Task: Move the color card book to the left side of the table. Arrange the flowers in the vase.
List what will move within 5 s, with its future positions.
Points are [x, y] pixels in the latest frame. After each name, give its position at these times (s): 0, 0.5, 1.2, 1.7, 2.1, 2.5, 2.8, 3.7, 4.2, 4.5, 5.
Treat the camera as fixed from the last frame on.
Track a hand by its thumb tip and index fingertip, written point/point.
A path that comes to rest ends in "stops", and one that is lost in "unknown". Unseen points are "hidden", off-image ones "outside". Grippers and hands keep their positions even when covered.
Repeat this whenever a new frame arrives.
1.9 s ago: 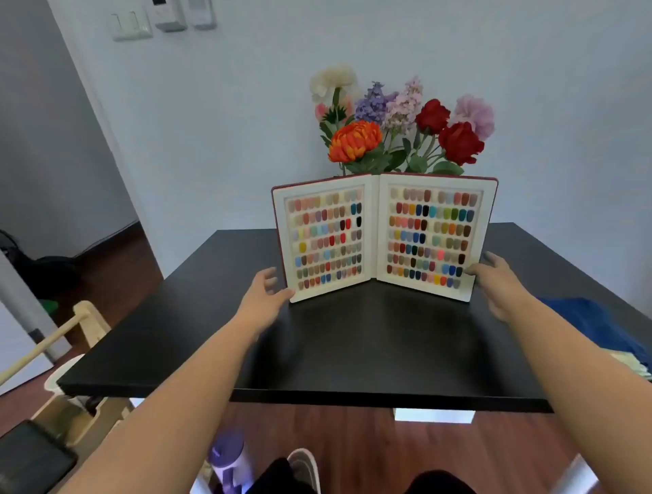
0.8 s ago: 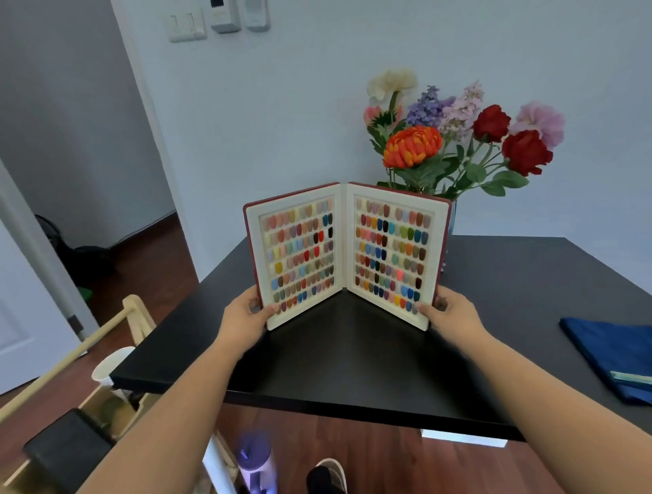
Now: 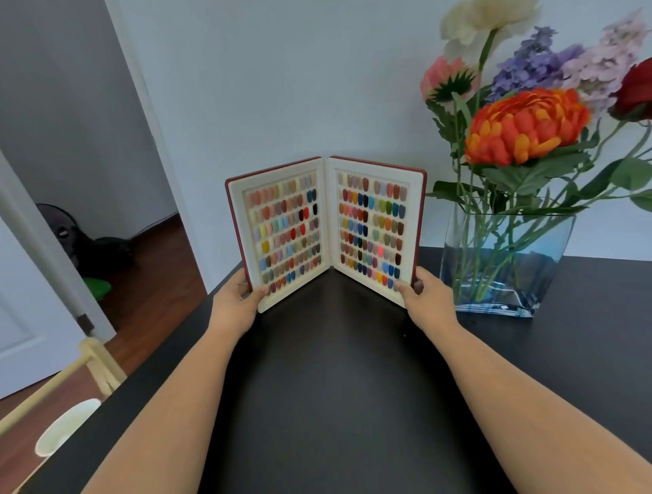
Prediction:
nail color card book: [329, 221] [328, 208] [327, 198] stops
orange chrysanthemum: [527, 126] [527, 126] [527, 126] [527, 126] [527, 126] [527, 126] [527, 126] [527, 126] [519, 126] [491, 120] [496, 82]
left hand: [266, 286]/[261, 268] [272, 266]/[264, 250] [277, 250]/[271, 237] [276, 263]/[269, 246] [271, 263]/[263, 247] [285, 262]/[263, 238] [335, 251]/[330, 231] [484, 177]/[478, 161] [545, 170]/[507, 157] [505, 167]/[487, 160] [505, 141]/[486, 136]
right hand: [394, 281]/[402, 271] [386, 267]/[391, 254] [382, 252]/[390, 240] [385, 260]/[394, 241] [393, 258]/[401, 241] [391, 261]/[410, 233] [374, 305]/[361, 290] [599, 214]/[607, 202] [597, 181]/[584, 183] [607, 171]/[598, 176] [606, 123]/[594, 122]

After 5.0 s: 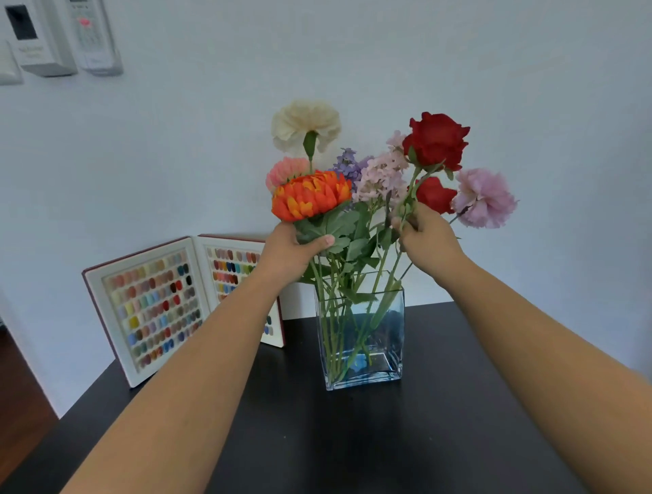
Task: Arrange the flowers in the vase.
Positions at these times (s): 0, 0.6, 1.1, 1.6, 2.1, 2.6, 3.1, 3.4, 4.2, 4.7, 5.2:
large red rose: [437, 142] [400, 107] [381, 169] [387, 173] [398, 167] [387, 172] [464, 226] [416, 200] [329, 178] [351, 181] [346, 194]
orange chrysanthemum: [311, 195] [327, 192] [317, 203] [316, 147] [326, 169] [339, 185] [339, 185] [339, 185] [289, 177] [309, 177] [331, 166]
mauve pink peony: [484, 198] [484, 198] [484, 198] [484, 198] [484, 198] [484, 198] [484, 198] [464, 176] [446, 94] [377, 140] [390, 149]
coral pink chrysanthemum: [287, 173] [287, 173] [287, 173] [287, 173] [287, 173] [287, 173] [287, 173] [287, 173] [274, 179] [283, 175] [288, 175]
left hand: [332, 237]/[321, 230] [346, 236]/[306, 215] [345, 259]/[327, 254] [324, 216]/[326, 223] [328, 237]/[329, 247] [326, 271]/[320, 256] [372, 292]/[338, 263] [386, 290]/[345, 256] [334, 259]/[329, 248] [350, 252]/[341, 248] [357, 258]/[349, 255]
right hand: [398, 219]/[392, 217] [380, 195]/[369, 192] [374, 246]/[363, 240] [379, 251]/[370, 249] [381, 247]/[370, 246] [371, 255]/[370, 237] [418, 270]/[413, 269] [390, 251]/[388, 258] [393, 205]/[395, 209] [363, 241]/[366, 243] [364, 243]/[364, 256]

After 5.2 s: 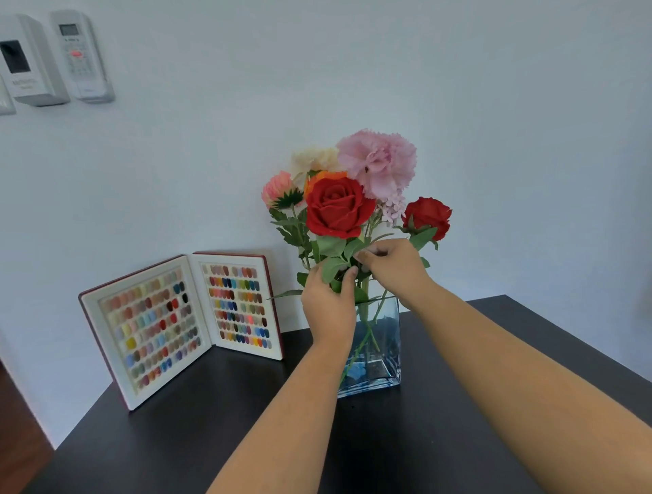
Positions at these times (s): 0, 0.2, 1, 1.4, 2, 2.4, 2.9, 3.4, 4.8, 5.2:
large red rose: [338, 207] [348, 200] [343, 204] [337, 200] [342, 212] [342, 224] [342, 224] [379, 207] [371, 188] [377, 186]
orange chrysanthemum: [322, 180] [319, 183] [323, 179] [319, 175] [322, 182] [326, 193] [326, 193] [339, 193] [335, 183] [340, 192]
mauve pink peony: [378, 163] [388, 161] [380, 162] [368, 157] [382, 164] [474, 203] stops
small red rose: [427, 218] [427, 218] [430, 217] [420, 157] [435, 196] [459, 248] stops
left hand: [352, 267]/[344, 264] [354, 267]/[351, 267] [359, 264]/[355, 268] [357, 261]/[354, 268] [366, 270]/[342, 267] [362, 298]/[328, 282] [315, 268]/[300, 264] [319, 278]/[319, 274] [325, 287]/[327, 286] [323, 288]/[328, 293]
right hand: [357, 253]/[358, 264] [359, 253]/[360, 265] [380, 279]/[377, 281] [389, 238]/[384, 244] [394, 272]/[388, 255] [396, 299]/[402, 284] [342, 288]/[351, 285] [360, 251]/[378, 250] [357, 238]/[367, 221] [363, 241]/[381, 228]

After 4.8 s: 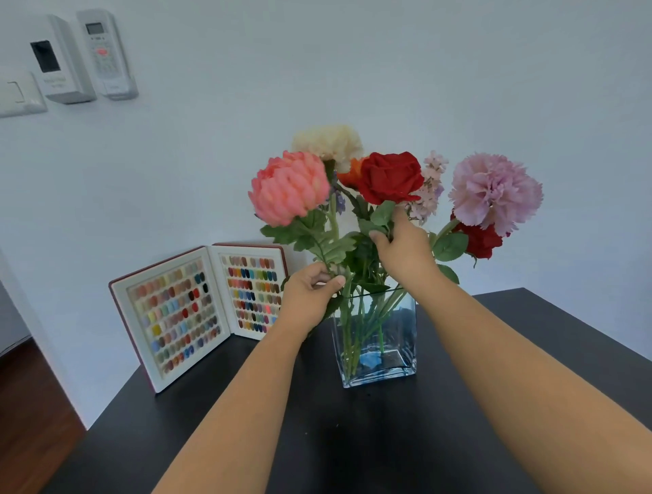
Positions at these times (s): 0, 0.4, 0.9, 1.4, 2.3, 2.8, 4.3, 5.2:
large red rose: [389, 177] [396, 173] [379, 191] stops
orange chrysanthemum: [352, 173] [345, 193] stops
mauve pink peony: [495, 191] [495, 191] [495, 191] [499, 188] [527, 211] stops
small red rose: [479, 238] [479, 238] [479, 238] [455, 214] [463, 218] stops
coral pink chrysanthemum: [289, 187] [296, 188] [301, 189] [305, 186] [304, 188] [304, 188] [318, 192] [433, 169]
cream peony: [328, 146] [342, 148] [345, 150] [346, 149] [339, 149] [339, 149] [339, 145] [393, 126]
purple lilac sprig: [337, 202] [337, 202] [337, 202] [337, 202] hidden hidden [298, 157] [308, 175]
left hand: [342, 277]/[344, 275] [340, 278]/[345, 283] [333, 281]/[328, 266] [332, 272]/[328, 264] [323, 283]/[325, 273] [322, 261]/[313, 256] [318, 251]/[322, 254] [314, 231]/[316, 222]
right hand: [374, 229]/[384, 211] [380, 231]/[398, 218] [388, 274]/[390, 252] [403, 258]/[420, 249] [426, 284]/[428, 266] [374, 236]/[391, 216] [322, 260]/[337, 245] [369, 244]/[374, 251]

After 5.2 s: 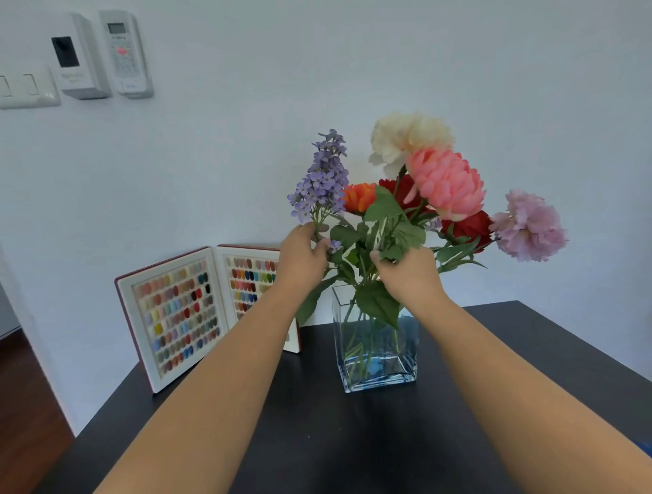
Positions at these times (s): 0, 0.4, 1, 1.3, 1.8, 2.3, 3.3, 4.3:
coral pink chrysanthemum: [445, 182] [473, 196] [585, 137] [580, 111] [443, 135] [401, 188] [423, 207] [407, 216]
cream peony: [409, 140] [436, 136] [568, 65] [556, 46] [409, 94] [383, 150] [416, 160] [476, 177]
purple lilac sprig: [322, 181] [324, 175] [302, 170] [289, 157] [331, 146] [337, 153] [353, 181] [361, 170]
left hand: [324, 236]/[326, 228] [323, 231]/[324, 221] [314, 227]/[315, 215] [302, 217]/[304, 203] [326, 212]/[329, 197] [335, 220]/[340, 207] [341, 252]/[339, 237] [379, 271]/[377, 270]
right hand: [379, 251]/[383, 258] [377, 255]/[376, 254] [436, 213]/[432, 217] [441, 205]/[443, 205] [383, 225]/[383, 226] [366, 263]/[372, 261] [365, 279]/[373, 263] [386, 252]/[390, 250]

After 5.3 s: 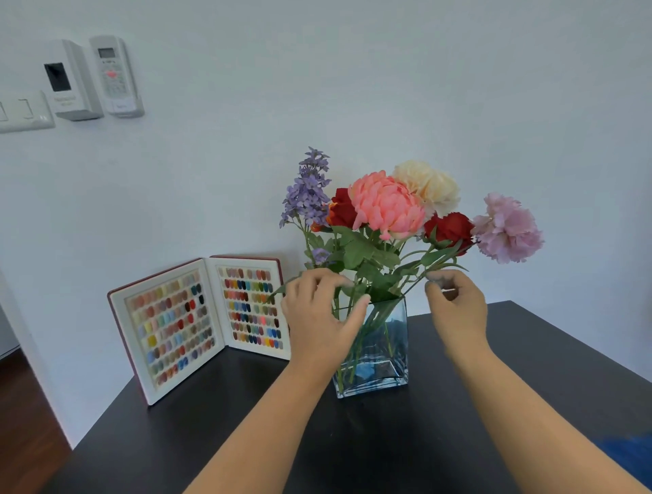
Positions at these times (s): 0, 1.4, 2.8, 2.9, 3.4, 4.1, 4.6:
mauve pink peony: [507, 228] [411, 155] [430, 191] stops
small red rose: [449, 232] [408, 200] [430, 218] stops
coral pink chrysanthemum: [386, 205] [327, 198] [308, 215] stops
left hand: [364, 296]/[349, 287] [361, 270]/[336, 271] [325, 312]/[307, 292] [320, 303]/[301, 285] [324, 309]/[325, 294] [324, 316]/[324, 301] [345, 326]/[324, 296]
right hand: [431, 284]/[426, 275] [379, 237]/[383, 238] [411, 298]/[425, 265] [410, 290]/[424, 260] [399, 296]/[406, 266] [396, 303]/[406, 272] [427, 331]/[436, 286]

